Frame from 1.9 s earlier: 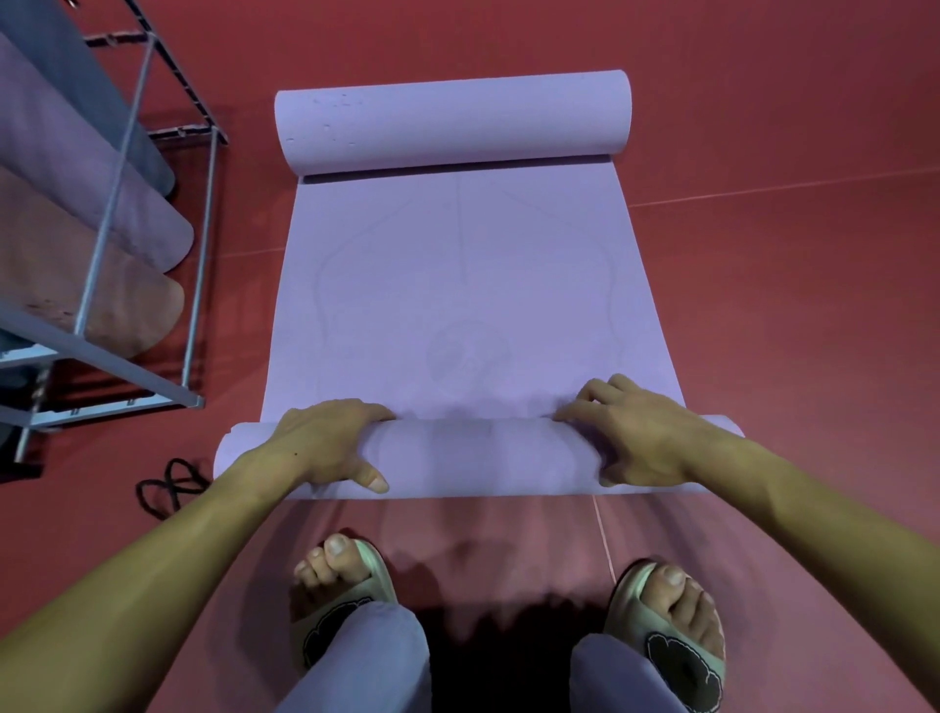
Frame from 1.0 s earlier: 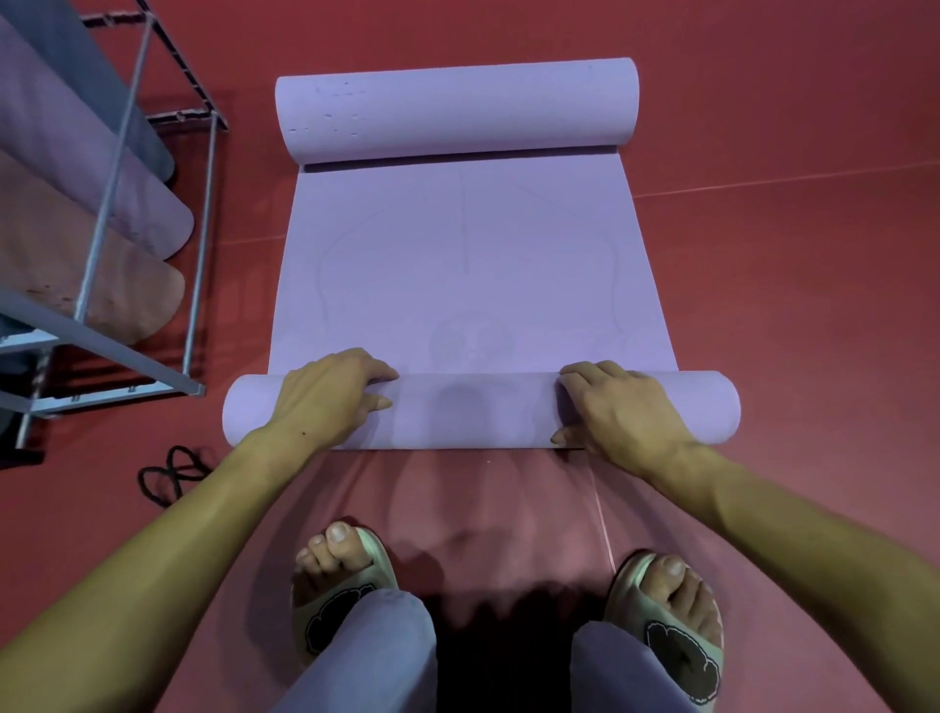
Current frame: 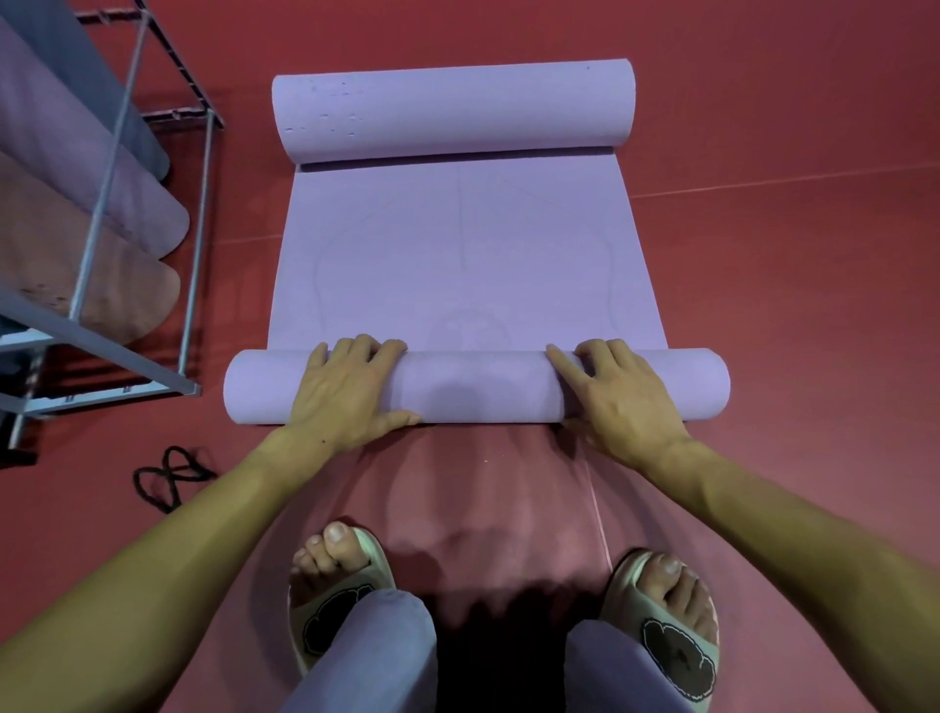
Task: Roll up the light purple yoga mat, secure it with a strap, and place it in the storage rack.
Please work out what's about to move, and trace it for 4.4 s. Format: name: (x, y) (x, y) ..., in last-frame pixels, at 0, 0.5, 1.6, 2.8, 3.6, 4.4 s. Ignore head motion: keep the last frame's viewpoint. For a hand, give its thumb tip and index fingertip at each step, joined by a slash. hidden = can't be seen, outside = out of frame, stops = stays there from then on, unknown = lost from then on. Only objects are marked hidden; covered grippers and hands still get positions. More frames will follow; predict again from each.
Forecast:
light purple yoga mat: (467, 265) (467, 258) (461, 328) (461, 314) (463, 304) (460, 295)
left hand: (424, 419)/(401, 354) (429, 408)/(397, 350) (397, 493)/(415, 420) (426, 455)/(422, 390) (445, 426)/(422, 380) (440, 383)/(438, 354)
right hand: (569, 429)/(565, 350) (569, 410)/(573, 347) (599, 490)/(551, 420) (538, 467)/(536, 391) (541, 426)/(540, 366) (548, 389)/(546, 375)

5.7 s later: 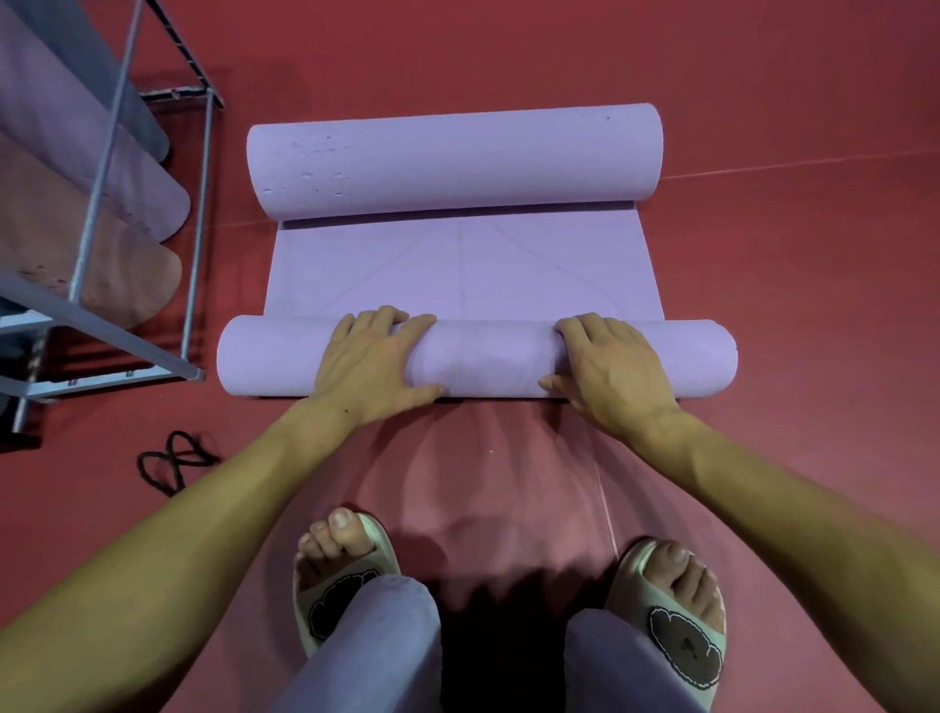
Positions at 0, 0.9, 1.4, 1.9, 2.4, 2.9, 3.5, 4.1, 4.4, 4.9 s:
light purple yoga mat: (466, 265) (466, 266) (465, 338) (465, 335) (465, 329) (465, 317) (467, 305) (467, 300) (470, 295) (465, 379)
left hand: (445, 388)/(428, 325) (428, 402)/(400, 332) (429, 459)/(418, 382) (445, 445)/(422, 380) (446, 433)/(436, 358) (463, 427)/(449, 352) (460, 371)/(441, 331) (449, 412)/(437, 310) (444, 391)/(422, 311) (440, 450)/(431, 388)
right hand: (548, 385)/(568, 337) (569, 398)/(586, 331) (578, 472)/(573, 396) (575, 456)/(564, 381) (550, 436)/(549, 378) (552, 383)/(548, 350) (534, 407)/(556, 348) (533, 379)/(552, 327) (548, 406)/(548, 303) (577, 466)/(546, 398)

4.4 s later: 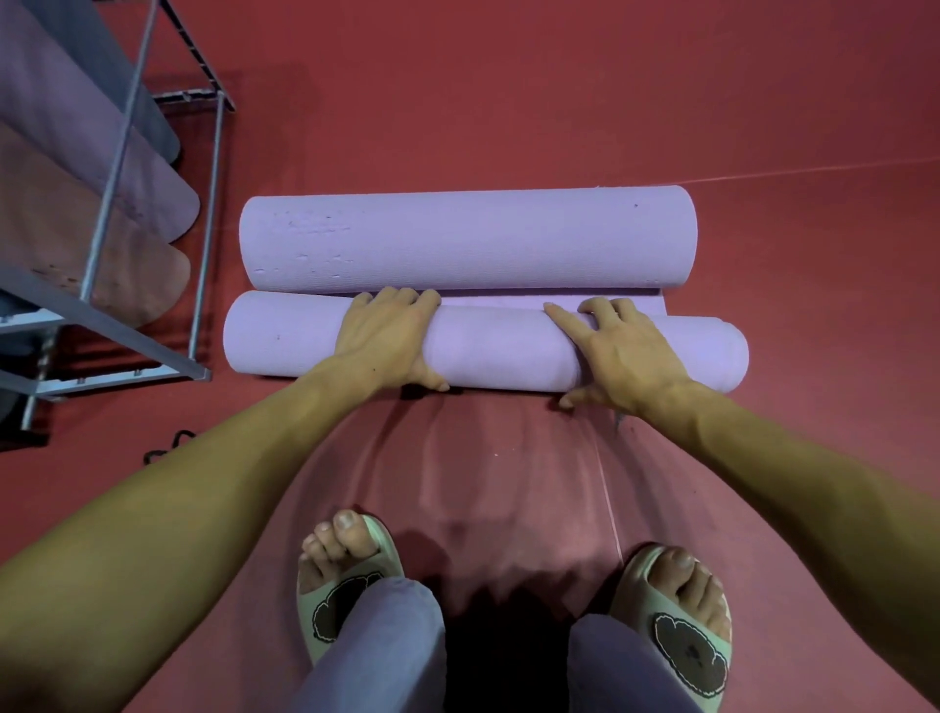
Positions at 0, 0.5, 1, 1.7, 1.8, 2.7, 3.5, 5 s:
light purple yoga mat: (477, 298) (472, 382) (470, 341) (479, 323) (477, 325) (479, 333) (480, 327) (475, 344)
left hand: (450, 394)/(430, 314) (447, 453)/(438, 391) (456, 426)/(451, 364) (490, 385)/(482, 337) (487, 408)/(476, 355) (464, 421)/(453, 343) (454, 415)/(442, 325) (454, 418)/(441, 343)
right hand: (555, 410)/(555, 307) (583, 471)/(553, 403) (584, 467)/(554, 406) (581, 458)/(578, 379) (580, 452)/(577, 379) (560, 437)/(579, 364) (551, 414)/(559, 326) (552, 446)/(561, 357)

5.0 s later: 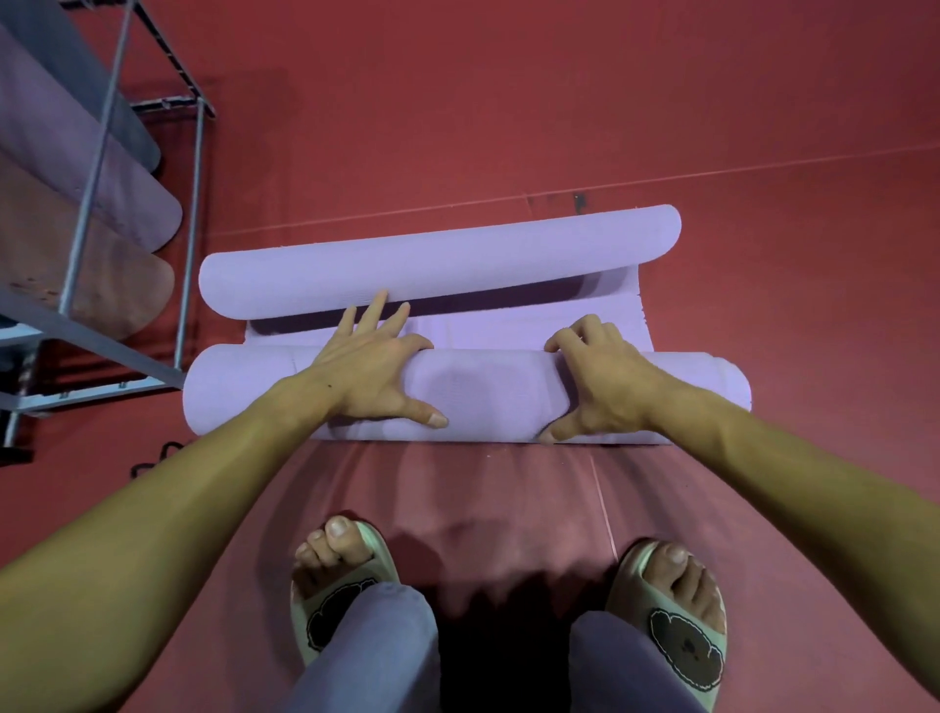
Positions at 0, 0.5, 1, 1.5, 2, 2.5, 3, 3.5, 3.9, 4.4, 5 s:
light purple yoga mat: (463, 345) (463, 333) (463, 338) (465, 322) (464, 359) (465, 379) (464, 364) (467, 346) (466, 340) (467, 325) (458, 404)
left hand: (444, 420)/(430, 345) (444, 373)/(432, 324) (447, 395)/(432, 315) (429, 406)/(425, 299) (430, 424)/(423, 351) (425, 441)/(427, 378) (423, 381)/(433, 335) (431, 360)/(440, 322) (465, 391)/(439, 316) (443, 390)/(430, 299) (430, 450)/(435, 392)
right hand: (543, 445)/(550, 356) (538, 385)/(552, 337) (540, 359)/(552, 324) (545, 399)/(557, 308) (570, 435)/(558, 353) (568, 449)/(548, 364) (560, 392)/(558, 334) (560, 334)/(557, 313) (560, 328)/(564, 318) (560, 395)/(559, 288) (563, 452)/(541, 371)

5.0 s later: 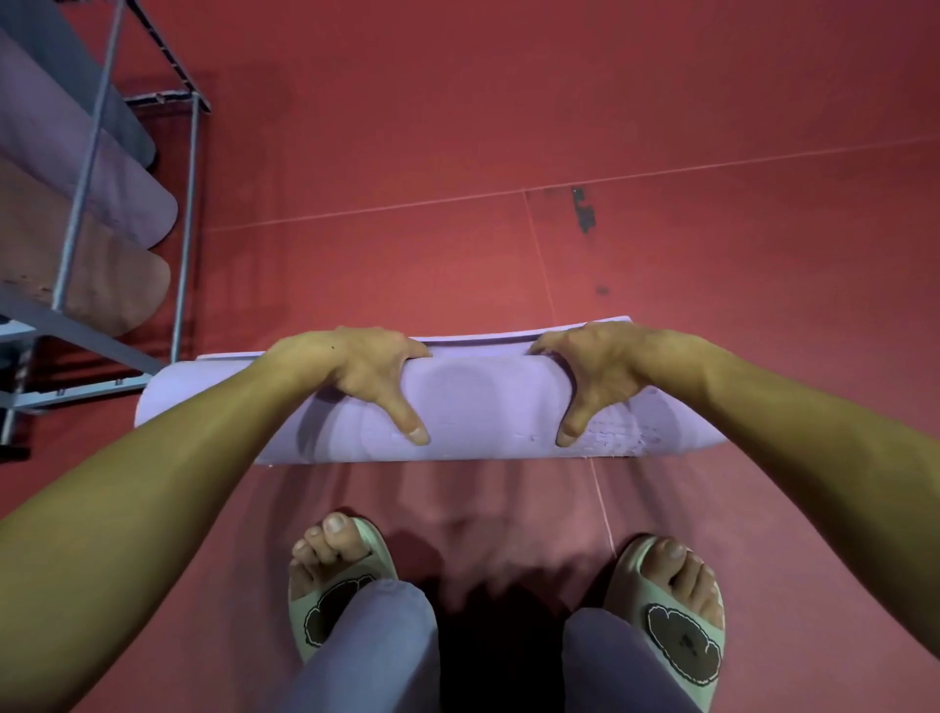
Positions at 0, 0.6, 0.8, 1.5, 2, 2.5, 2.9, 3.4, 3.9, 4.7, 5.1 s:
light purple yoga mat: (455, 400) (452, 380) (447, 379) (459, 378) (489, 172) hidden hidden hidden hidden hidden hidden
left hand: (427, 446)/(432, 387) (433, 386)/(427, 343) (464, 369)/(426, 334) (470, 413)/(450, 350) (468, 279)/(419, 145) (620, 302)/(385, 46) unknown
right hand: (560, 447)/(538, 366) (549, 377)/(551, 331) (545, 359)/(559, 332) (558, 383)/(592, 335) (669, 129)/outside unknown

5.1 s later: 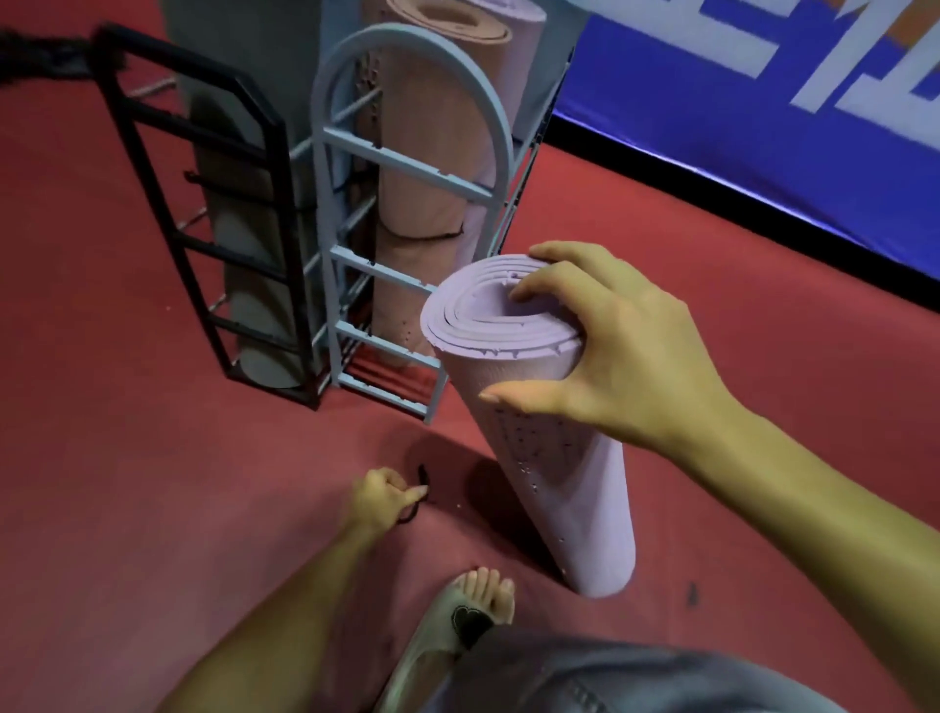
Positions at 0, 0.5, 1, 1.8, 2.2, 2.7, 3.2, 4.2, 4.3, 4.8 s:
light purple yoga mat: (540, 434) (564, 428) (786, 502) (901, 561) (879, 575) (840, 540) (820, 516) (757, 487) (743, 484) (734, 500)
black elastic strap: (416, 495) (432, 464) (797, 204) outside (916, 420) (919, 390) (885, 366) (757, 473) (727, 503) (675, 562)
left hand: (426, 494)/(401, 503) (435, 450)/(414, 464) (821, 216)/(790, 254) outside outside/(924, 421) (909, 454)/(870, 377) outside/(863, 350) (791, 485)/(707, 457) (750, 513)/(666, 481) (692, 574)/(642, 481)
right hand: (493, 401)/(516, 294) (525, 402)/(552, 297) (839, 466)/(911, 330) outside outside outside outside (855, 504)/(843, 539) (818, 528)/(816, 561) (786, 581)/(767, 576)

